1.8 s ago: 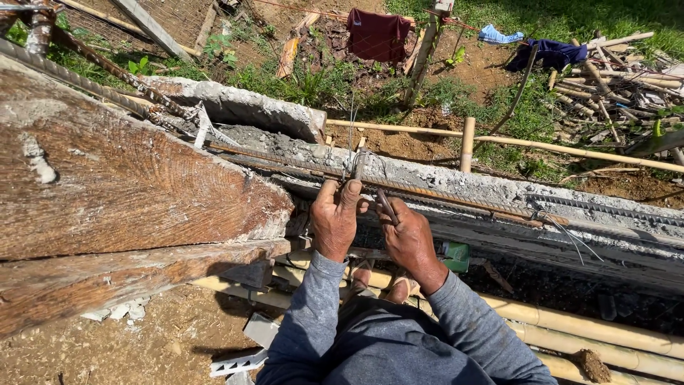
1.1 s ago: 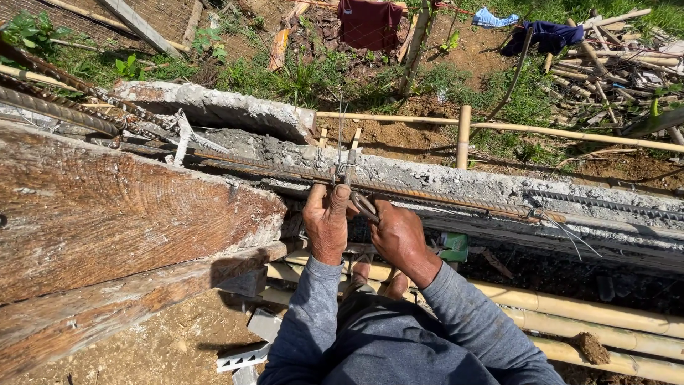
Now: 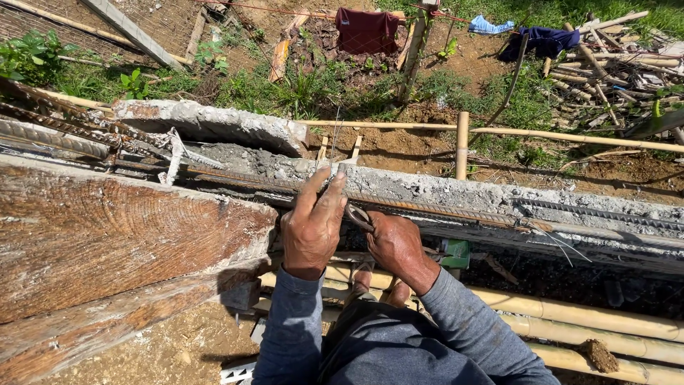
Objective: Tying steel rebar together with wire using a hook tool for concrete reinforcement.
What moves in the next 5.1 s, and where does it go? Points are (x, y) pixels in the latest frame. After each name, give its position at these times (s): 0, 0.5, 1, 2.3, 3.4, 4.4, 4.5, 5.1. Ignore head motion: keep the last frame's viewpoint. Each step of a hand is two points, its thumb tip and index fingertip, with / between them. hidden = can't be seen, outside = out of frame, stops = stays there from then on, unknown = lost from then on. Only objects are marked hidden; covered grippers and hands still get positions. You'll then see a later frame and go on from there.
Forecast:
steel hook tool with loop handle: (359, 218) (367, 218) (361, 219) (336, 222) (375, 217) (378, 216) (380, 216) (386, 215)
thin tie wire: (332, 174) hidden hidden hidden (355, 211) (338, 197) (339, 200) (351, 198)
left hand: (345, 200)/(337, 176) (345, 204)/(342, 172) (344, 206)/(345, 173) (345, 197)/(344, 183) (354, 199)/(351, 182) (357, 203)/(330, 171) (358, 211)/(323, 181) (342, 199)/(346, 203)
right hand: (368, 228)/(366, 222) (360, 226)/(362, 224) (367, 233)/(364, 226) (338, 235)/(347, 230) (358, 223)/(360, 211) (361, 223)/(361, 208) (362, 222)/(367, 202) (367, 222)/(367, 210)

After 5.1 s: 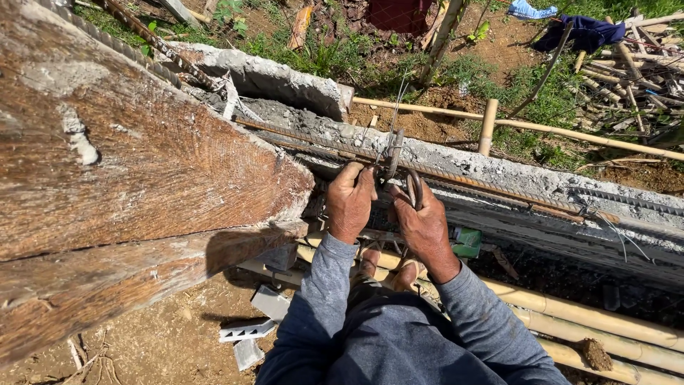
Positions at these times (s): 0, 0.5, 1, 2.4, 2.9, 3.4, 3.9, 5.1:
steel hook tool with loop handle: (415, 190) (405, 191) (398, 190) (398, 186) (390, 189) (386, 200) (355, 224) (342, 278)
thin tie wire: (381, 169) (381, 168) (376, 166) (387, 172) (381, 170) (381, 170) (387, 180) (400, 187)
left hand: (372, 169)/(373, 175) (375, 184)/(370, 179) (377, 176)/(371, 175) (417, 202)/(401, 192) (395, 185)/(391, 188) (387, 191)/(395, 190) (346, 206)/(357, 196) (359, 375)/(337, 330)
right hand: (394, 195)/(395, 183) (388, 191)/(393, 183) (384, 188)/(391, 189) (392, 204)/(400, 175) (398, 205)/(398, 178) (399, 192)/(395, 185) (398, 194)/(400, 189) (411, 193)/(410, 195)

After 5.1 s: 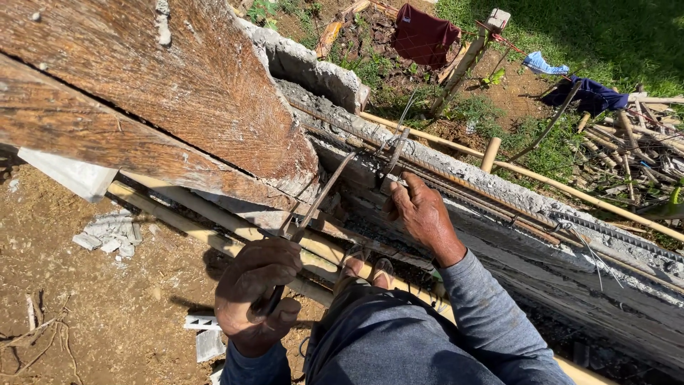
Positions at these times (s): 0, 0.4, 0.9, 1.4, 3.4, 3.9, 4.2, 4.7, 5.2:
steel hook tool with loop handle: (307, 222) (320, 231) (344, 238) (327, 217) (377, 89) (368, 106) (363, 116) (373, 151) (378, 192)
thin tie wire: (384, 174) (385, 175) (388, 177) (385, 177) (385, 167) (382, 162) (377, 162) (384, 160) (379, 171)
left hand: (301, 314)/(291, 271) (349, 322)/(325, 290) (383, 357)/(364, 309) (369, 296)/(315, 186) outside/(433, 15) unknown
right hand: (394, 185)/(392, 189) (393, 187)/(393, 186) (393, 186)/(393, 184) (393, 187)/(392, 183) (379, 179)/(387, 181) (378, 177)/(386, 173) (372, 176)/(381, 181) (373, 182)/(384, 178) (384, 185)/(393, 178)

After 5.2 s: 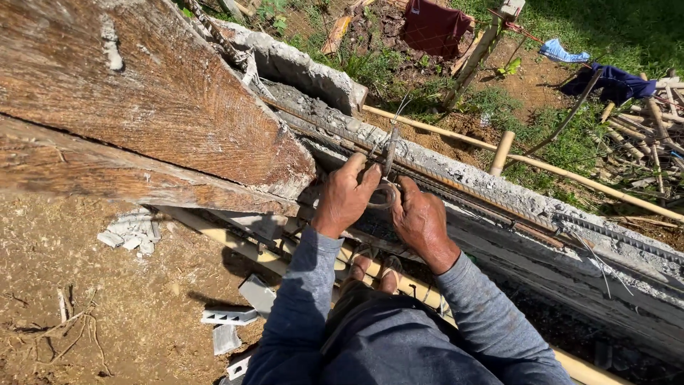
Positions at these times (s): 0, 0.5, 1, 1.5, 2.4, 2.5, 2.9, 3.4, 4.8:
steel hook tool with loop handle: (383, 196) (387, 192) (371, 204) (373, 198) (368, 200) (369, 202) (371, 200) (380, 195) (368, 198)
thin tie wire: (383, 176) (383, 169) (383, 164) (384, 167) (395, 184) (395, 171) (389, 142) (380, 147) (373, 146)
left hand: (378, 163)/(367, 159) (375, 170)/(370, 175) (379, 172)/(367, 169) (386, 176)/(360, 182) (383, 178)/(359, 189) (383, 179)/(360, 189) (386, 177)/(364, 189) (389, 173)/(359, 186) (376, 169)/(372, 178)
right hand: (388, 189)/(397, 182) (395, 191)/(403, 181) (392, 183)/(401, 187) (392, 184)/(399, 183) (402, 205)/(412, 188) (409, 187)/(421, 166) (399, 151)/(403, 139) (398, 165)/(390, 149) (390, 175)/(378, 144)

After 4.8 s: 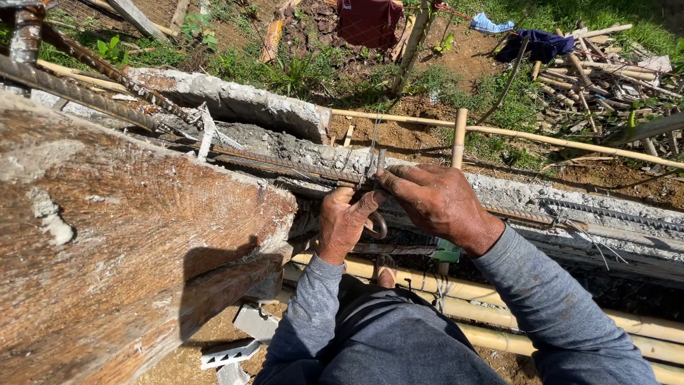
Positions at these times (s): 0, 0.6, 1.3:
thin tie wire: (373, 175) (389, 175) (383, 175)
right hand: (396, 200)/(380, 173) (399, 172)/(406, 186) (392, 172)/(398, 183)

